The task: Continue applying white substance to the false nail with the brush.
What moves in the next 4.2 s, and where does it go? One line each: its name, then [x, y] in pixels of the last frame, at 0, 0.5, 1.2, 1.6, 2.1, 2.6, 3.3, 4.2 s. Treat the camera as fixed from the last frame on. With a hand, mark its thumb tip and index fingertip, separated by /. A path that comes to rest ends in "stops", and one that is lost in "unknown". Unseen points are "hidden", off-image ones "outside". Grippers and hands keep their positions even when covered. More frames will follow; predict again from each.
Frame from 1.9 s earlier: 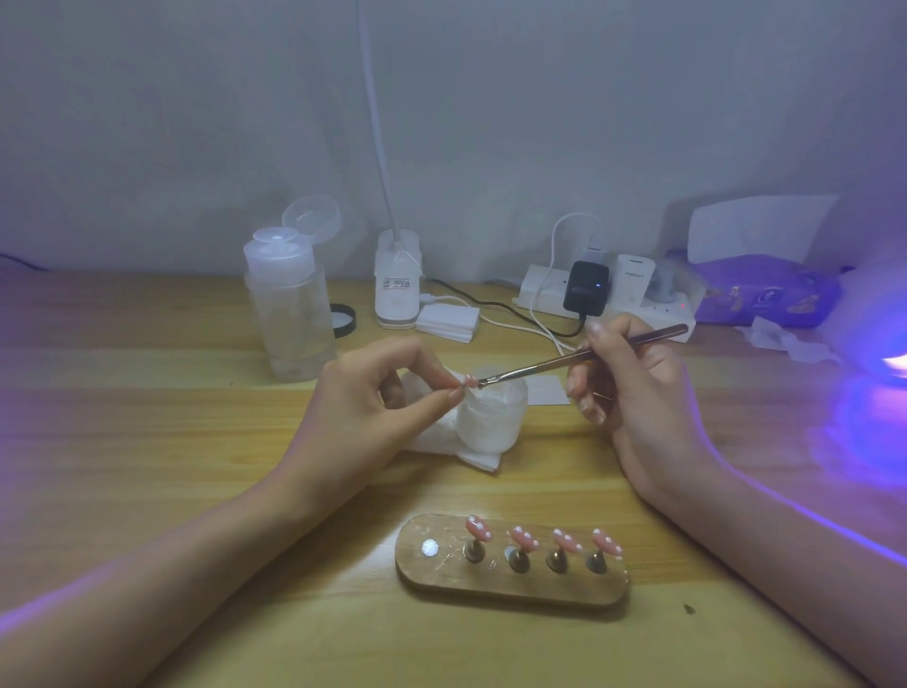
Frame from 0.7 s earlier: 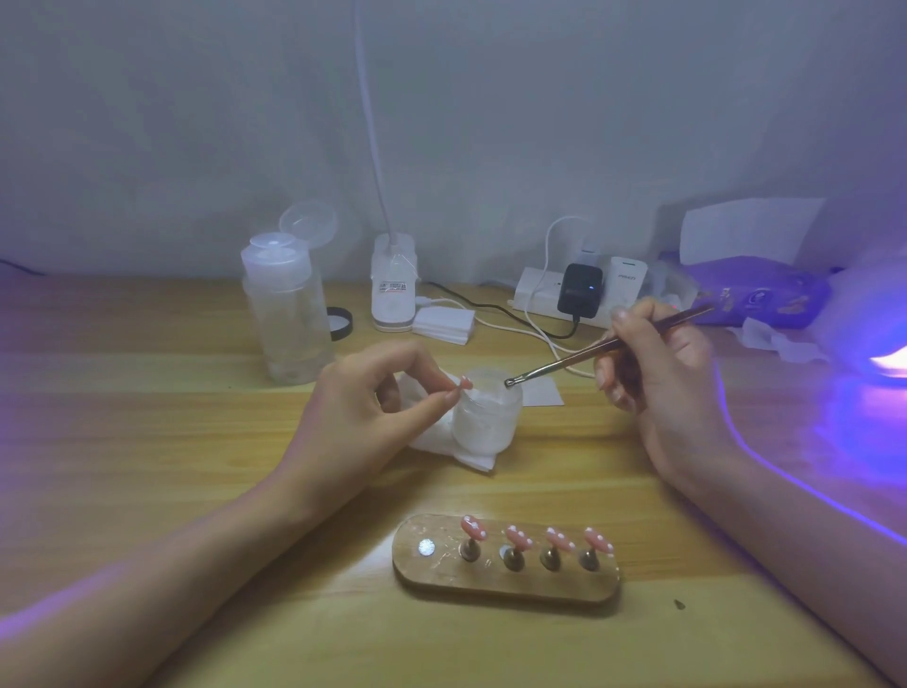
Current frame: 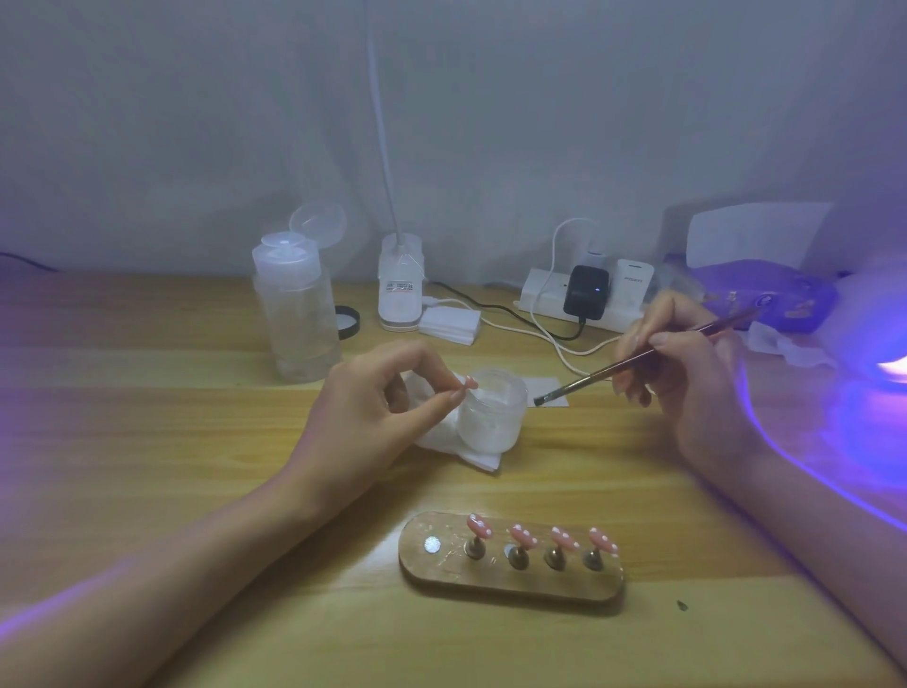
thin brown nail brush: [649, 356] [641, 321] [559, 384] [543, 383] [540, 365] [565, 364] [599, 357] [598, 356]
pink dotted false nail on peg: [469, 386] [449, 399] [433, 526] [392, 508] stops
pink dotted false nail on peg: [478, 536] [478, 536] [478, 536] [478, 536] [478, 536] [478, 536] [478, 536] [435, 513]
small frosted jar: [492, 413] [492, 413] [492, 413] [490, 411] [494, 388] [462, 405] stops
oval wooden nail stand: [510, 560] [510, 560] [510, 560] [510, 560] [510, 560] [510, 560] [477, 533] [469, 529]
crumpled white tissue: [451, 430] [451, 430] [451, 430] [437, 413] [438, 415] [439, 424] stops
left hand: [460, 395]/[451, 403] [460, 419]/[458, 411] [439, 551]/[446, 534] [376, 456]/[410, 418] [383, 484]/[417, 442] [404, 520]/[405, 453] [406, 555]/[411, 463] [448, 529]/[446, 522]
right hand: [646, 337]/[649, 348] [644, 301]/[602, 298] [536, 432]/[512, 404] [496, 458]/[496, 394] [482, 426]/[488, 368] [506, 404]/[507, 349] [594, 343]/[584, 363] [602, 318]/[599, 349]

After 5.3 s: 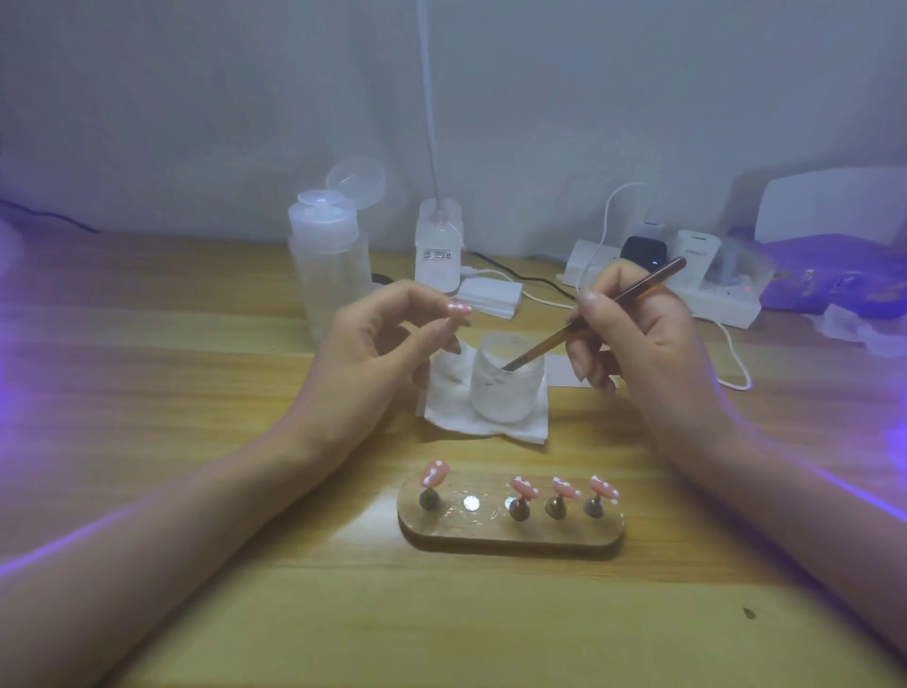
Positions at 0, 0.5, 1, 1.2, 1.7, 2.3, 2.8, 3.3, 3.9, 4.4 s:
pink dotted false nail on peg: [458, 312] [476, 340] [483, 351] stops
left hand: [454, 320]/[464, 324] [473, 345]/[470, 344] [474, 358]/[466, 358] [471, 358]/[461, 361] [471, 355]/[460, 358] [471, 357]/[461, 360] [473, 355]/[463, 358] [472, 357]/[460, 362] stops
right hand: [583, 288]/[590, 322] [627, 290]/[638, 314] [627, 283]/[629, 312] [619, 291]/[621, 322] [620, 286]/[628, 317] [620, 284]/[626, 315] [621, 289]/[626, 316] [614, 290]/[619, 320] [620, 288]/[624, 315] [613, 292]/[619, 319]

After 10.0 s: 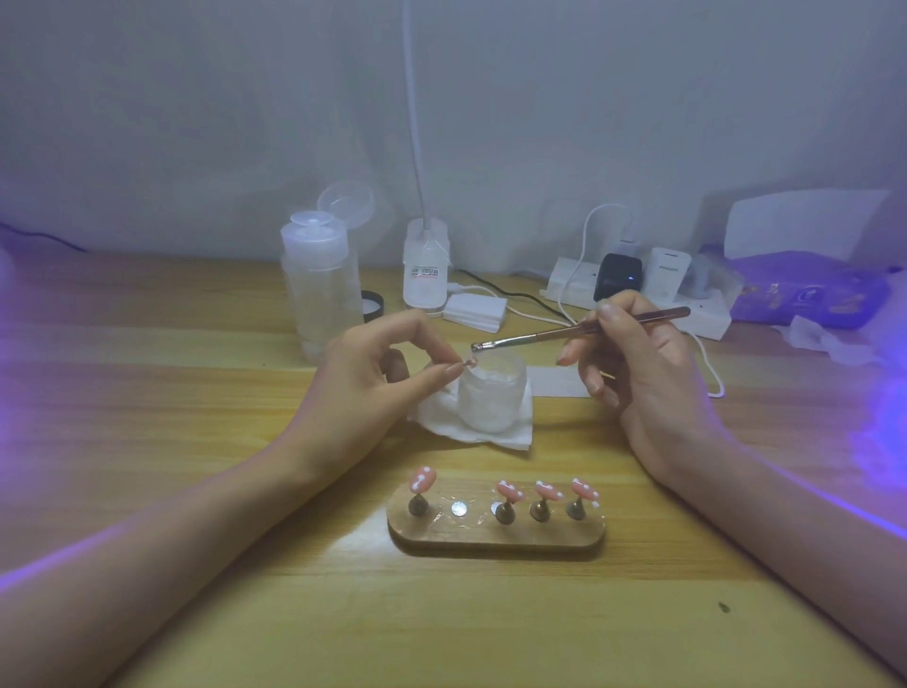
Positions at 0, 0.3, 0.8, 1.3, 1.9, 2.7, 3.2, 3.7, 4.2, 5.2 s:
thin brown nail brush: [581, 331] [578, 332] [581, 332] [576, 336] [579, 337] [644, 322] [663, 339] [575, 340] [581, 344] [594, 342]
pink dotted false nail on peg: [469, 363] [469, 363] [469, 363] [468, 361] [467, 360] [469, 362] [469, 363] [471, 364] [471, 365] [415, 273]
left hand: [460, 369]/[446, 375] [457, 368]/[445, 375] [457, 370]/[445, 375] [457, 366]/[445, 373] [457, 367]/[441, 379] [460, 370]/[445, 380] [458, 370]/[444, 380] [462, 370]/[447, 376] [459, 368]/[444, 376] [412, 286]/[413, 289]
right hand: [594, 302]/[596, 328] [594, 303]/[596, 329] [594, 303]/[598, 330] [591, 307]/[593, 332] [592, 306]/[596, 332] [656, 294]/[661, 316] [661, 319]/[661, 326] [602, 303]/[606, 335] [598, 311]/[609, 337] [613, 310]/[618, 337]

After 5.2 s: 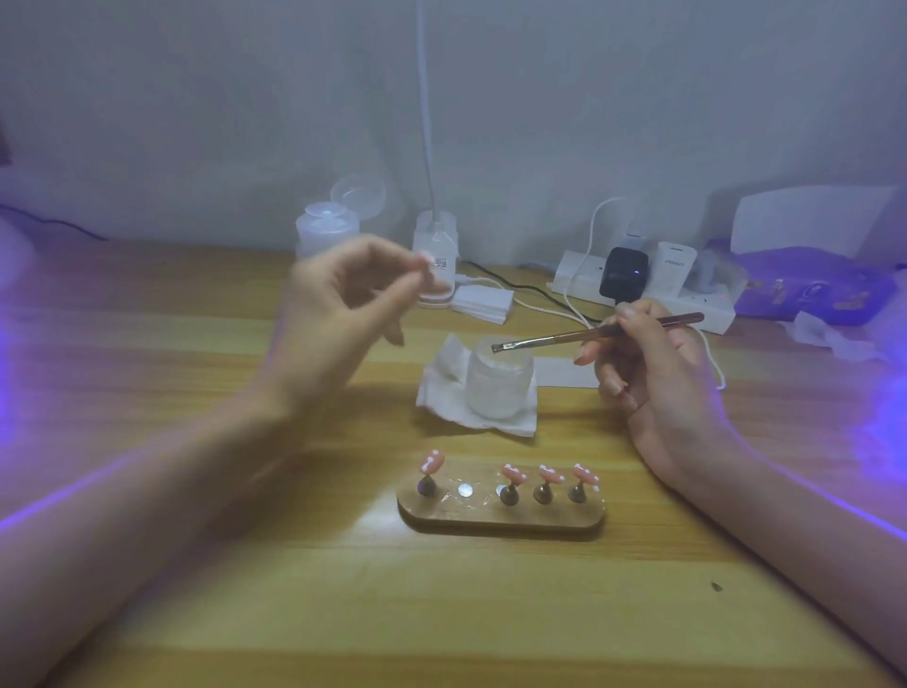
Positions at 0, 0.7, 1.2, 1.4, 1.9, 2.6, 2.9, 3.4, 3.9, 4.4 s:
thin brown nail brush: [598, 333] [600, 334] [602, 333] [602, 332] [614, 327] [570, 323] [588, 318] [604, 325] [588, 324] [586, 331]
pink dotted false nail on peg: [427, 264] [488, 484] [473, 473] stops
pink dotted false nail on peg: [512, 484] [512, 484] [512, 484] [510, 481] [518, 508] [451, 295] [454, 326] [473, 340] [478, 351] [478, 354]
left hand: [423, 276]/[424, 279] [495, 495]/[492, 488] [485, 495]/[484, 486] [520, 499]/[512, 475] [534, 483]/[509, 493] [461, 306]/[458, 309] [458, 329]/[456, 326] [472, 347]/[464, 348] [468, 357]/[457, 362] [465, 358]/[455, 365]
right hand: [618, 303]/[622, 329] [617, 302]/[622, 328] [620, 302]/[622, 327] [620, 301]/[619, 329] [633, 293]/[635, 323] [551, 298]/[563, 329] [599, 277]/[610, 311] [628, 291]/[620, 319] [618, 291]/[606, 319] [609, 293]/[606, 322]

